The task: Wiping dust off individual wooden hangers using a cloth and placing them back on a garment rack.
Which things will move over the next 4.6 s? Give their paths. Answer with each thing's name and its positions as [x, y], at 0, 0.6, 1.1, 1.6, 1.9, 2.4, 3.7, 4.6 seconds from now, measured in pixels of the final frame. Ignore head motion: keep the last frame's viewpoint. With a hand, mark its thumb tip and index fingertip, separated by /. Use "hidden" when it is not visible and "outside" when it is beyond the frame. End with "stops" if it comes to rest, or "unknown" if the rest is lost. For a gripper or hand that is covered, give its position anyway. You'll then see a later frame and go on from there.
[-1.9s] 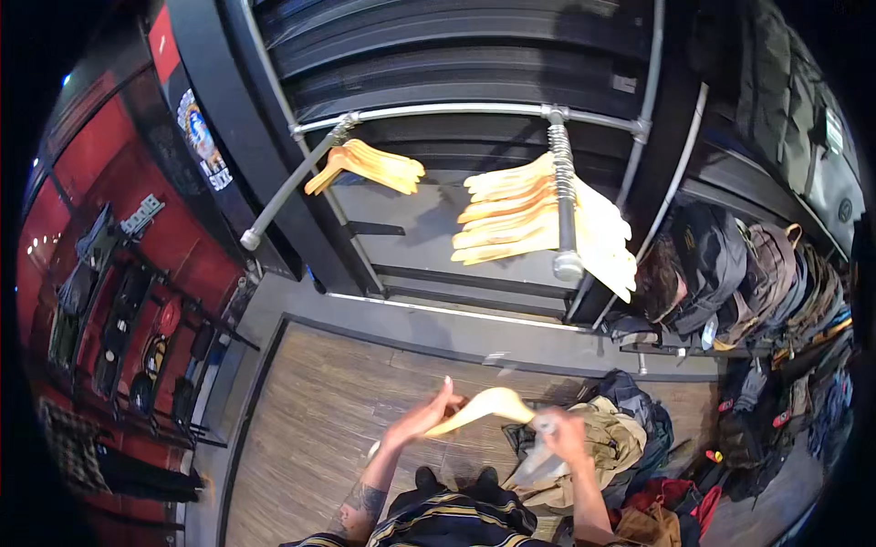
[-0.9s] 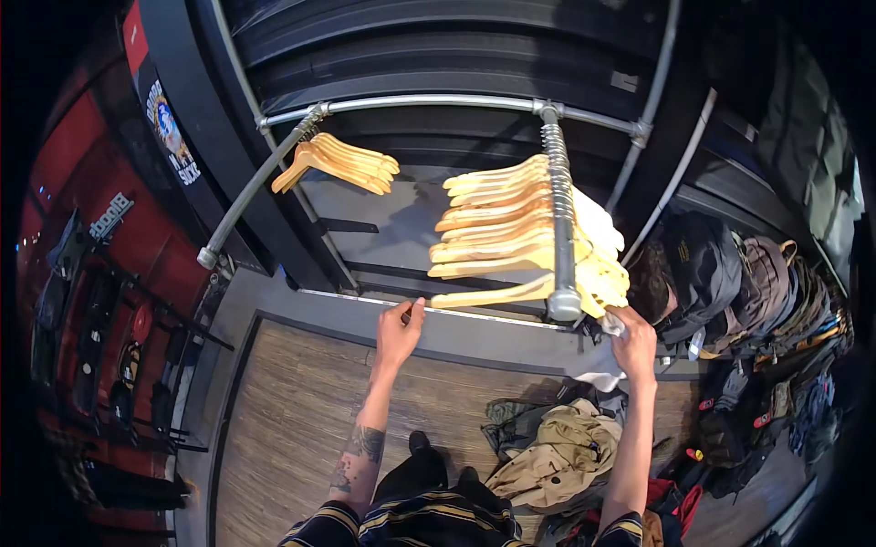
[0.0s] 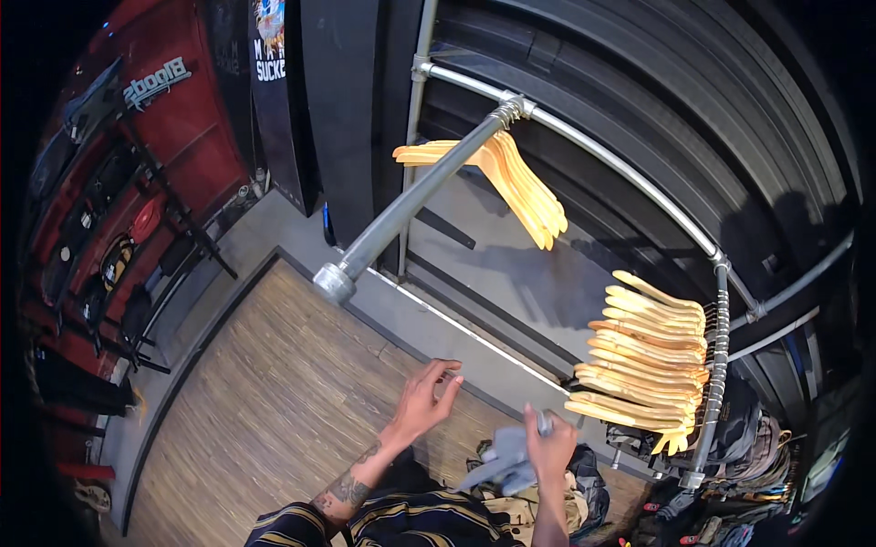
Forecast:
grey cloth: [504, 462] [557, 284] [541, 247] [448, 378] [430, 436] [447, 522] outside outside
light wooden hanger: [482, 156] [492, 158] [463, 164] [335, 347] [311, 421] [314, 452] outside outside
left hand: [460, 379]/[457, 366] [431, 375]/[419, 348] [404, 410]/[388, 391] [365, 425]/[344, 409] [340, 429]/[307, 416] [308, 460]/[311, 435] outside outside
right hand: [532, 411]/[541, 422] [520, 231]/[546, 216] [519, 198]/[525, 194] [428, 349]/[433, 341] [415, 431]/[421, 421] [436, 481]/[445, 466] outside/[485, 528] outside

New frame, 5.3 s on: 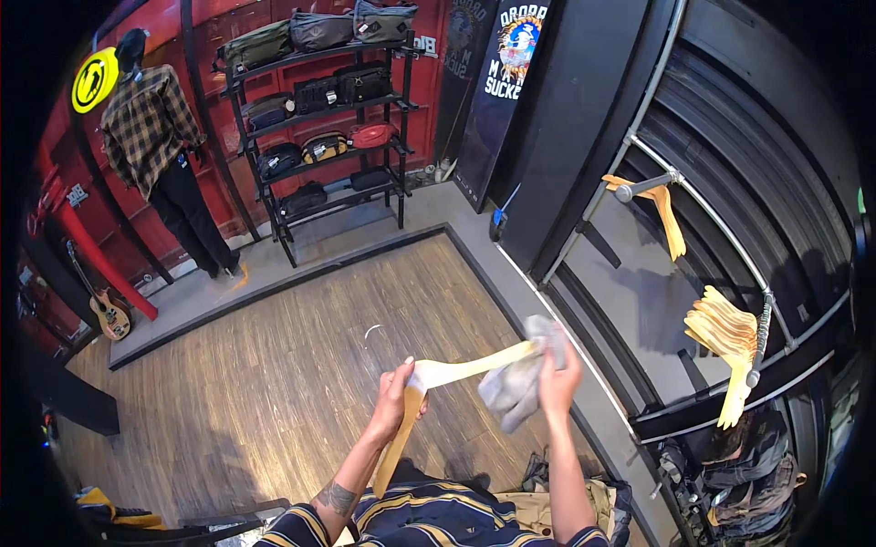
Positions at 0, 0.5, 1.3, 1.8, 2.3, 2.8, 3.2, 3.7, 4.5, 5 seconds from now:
grey cloth: [521, 377] [505, 384] [493, 393] [457, 395] [455, 393] [460, 389] [474, 400] [443, 367] [439, 407] [452, 457]
light wooden hanger: [424, 375] [482, 397] [447, 390] [448, 389] [446, 388] [447, 389] [450, 400] [433, 386] [421, 382] [383, 365]
left hand: [406, 359]/[430, 383] [460, 368]/[485, 373] [419, 365]/[464, 371] [415, 362]/[464, 367] [397, 366]/[460, 363] [401, 364]/[452, 360] [406, 368]/[463, 366] [392, 375]/[437, 354] [365, 373]/[427, 349] [335, 367]/[387, 332]
right hand: [544, 349]/[556, 326] [505, 405]/[514, 373] [466, 413]/[466, 380] [452, 422]/[450, 389] [464, 423]/[455, 389] [469, 414]/[460, 380] [479, 407]/[472, 375] [441, 396]/[439, 352] [442, 445]/[423, 391] [471, 494]/[447, 448]

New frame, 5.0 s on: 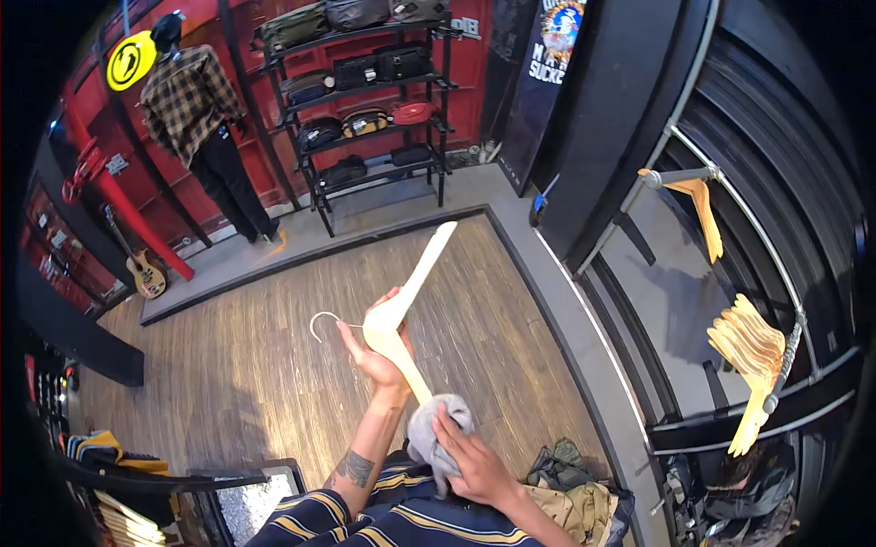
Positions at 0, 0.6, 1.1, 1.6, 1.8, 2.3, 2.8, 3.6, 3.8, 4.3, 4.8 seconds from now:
grey cloth: [438, 429] [538, 289] [446, 436] [557, 287] [510, 345] [456, 450] [592, 320] [516, 345] [545, 342] [524, 363] [476, 355]
light wooden hanger: [383, 327] [434, 363] [395, 322] [452, 369] [446, 348] [385, 312] [457, 363] [443, 363] [449, 368] [448, 350] [432, 343]
left hand: [337, 323]/[392, 296] [384, 342]/[455, 339] [348, 316]/[407, 294] [407, 347]/[477, 344] [401, 330]/[461, 326] [346, 314]/[388, 283] [450, 355]/[477, 343] [426, 346]/[454, 346] [430, 349]/[458, 350] [416, 329]/[467, 325] [396, 327]/[444, 334]
right hand: [452, 472]/[434, 419] [519, 326]/[535, 274] [446, 468]/[449, 413] [558, 288]/[578, 253] [465, 365]/[479, 319] [482, 439]/[488, 404] [588, 346]/[596, 319] [493, 373]/[489, 344] [559, 345]/[563, 328] [541, 324]/[560, 295] [474, 350]/[465, 324]

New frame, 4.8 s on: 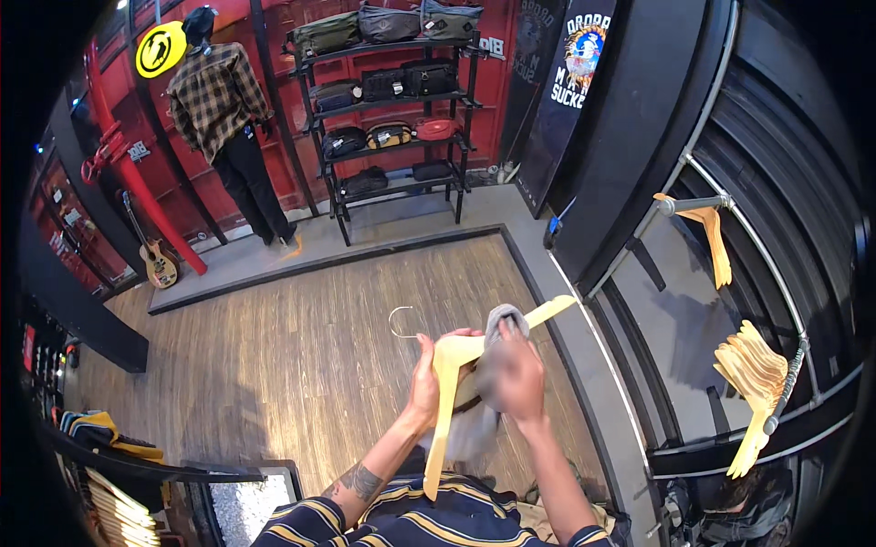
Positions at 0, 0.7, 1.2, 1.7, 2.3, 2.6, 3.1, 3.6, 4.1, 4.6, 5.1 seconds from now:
grey cloth: [490, 366] [443, 458] [479, 466] [535, 419] [545, 434] [549, 461] [613, 375] [546, 410] [604, 467] [624, 519] [680, 506]
light wooden hanger: [449, 353] [453, 343] [506, 370] [531, 409] [556, 395] [557, 366] [598, 344] [564, 324] [655, 366] [735, 468] [746, 438]
left hand: [414, 336]/[461, 344] [417, 321]/[466, 322] [461, 345]/[506, 349] [478, 387]/[519, 383] [497, 375]/[535, 372] [501, 348]/[537, 349] [541, 329]/[572, 349] [519, 318]/[542, 329] [600, 390]/[603, 363] [699, 429]/[707, 424] [682, 411]/[689, 406]
right hand: [488, 362]/[482, 336] [471, 467]/[444, 458] [509, 470]/[482, 465] [549, 413]/[542, 400] [553, 440]/[549, 429] [565, 467]/[558, 461] [637, 359]/[636, 346] [555, 420]/[562, 397] [647, 474]/[648, 472] [664, 544]/[656, 538] [711, 511]/[702, 514]

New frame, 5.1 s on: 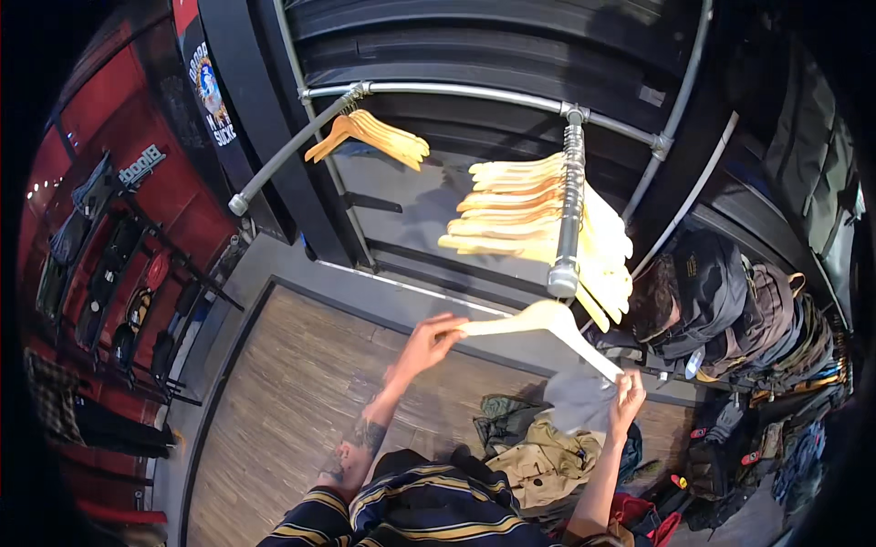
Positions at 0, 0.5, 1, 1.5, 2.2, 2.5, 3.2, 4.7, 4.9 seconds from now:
grey cloth: [580, 398] [580, 375] [487, 419] [377, 225] [369, 248] [368, 370] [237, 409] [211, 418] [227, 408]
light wooden hanger: [550, 316] [553, 257] [564, 264] stops
honey-brown wooden hanger: [342, 127] [342, 127] [342, 127] [342, 127] [289, 228] [276, 362] [211, 443] [207, 441] [190, 398]
left hand: [461, 334]/[466, 322] [475, 276]/[465, 266] [382, 289]/[377, 308] [334, 240]/[334, 253] [315, 319]/[323, 324] [273, 355]/[268, 364] [226, 441]/[260, 431] [232, 429]/[245, 420] [209, 414]/[224, 393]
right hand: [627, 373]/[622, 379] [612, 322]/[617, 340] [479, 387]/[491, 399] [392, 193]/[402, 180] [354, 224]/[358, 223] [347, 323]/[359, 321] [250, 413]/[243, 397] [230, 426]/[212, 420] [234, 428]/[219, 415]

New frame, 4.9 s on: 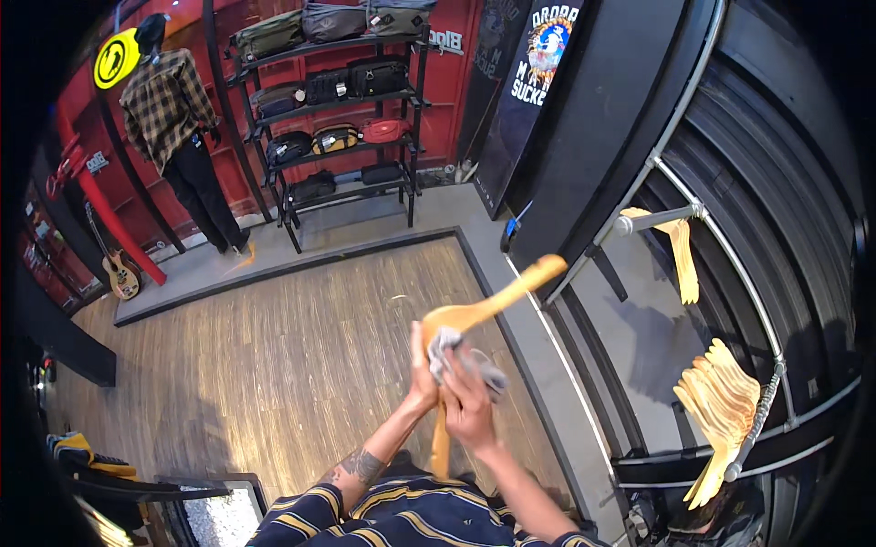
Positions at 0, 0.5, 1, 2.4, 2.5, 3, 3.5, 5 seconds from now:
grey cloth: [460, 361] [476, 427] [485, 409] [540, 367] [515, 367] [509, 327] [472, 381] outside
honey-brown wooden hanger: [441, 325] [405, 309] [399, 316] [511, 371] [516, 367] [516, 362] [494, 319] [668, 510]
left hand: [405, 334]/[434, 329] [378, 317]/[416, 314] [369, 326]/[405, 320] [501, 393]/[495, 360] [509, 390]/[503, 352] [472, 344]/[490, 326] [451, 308]/[469, 292] [620, 452]/[615, 443]
right hand: [445, 382]/[443, 359] [463, 440]/[453, 422] [475, 428]/[468, 408] [528, 381]/[537, 354] [506, 381]/[517, 354] [506, 353]/[504, 324] [476, 388]/[472, 369] outside

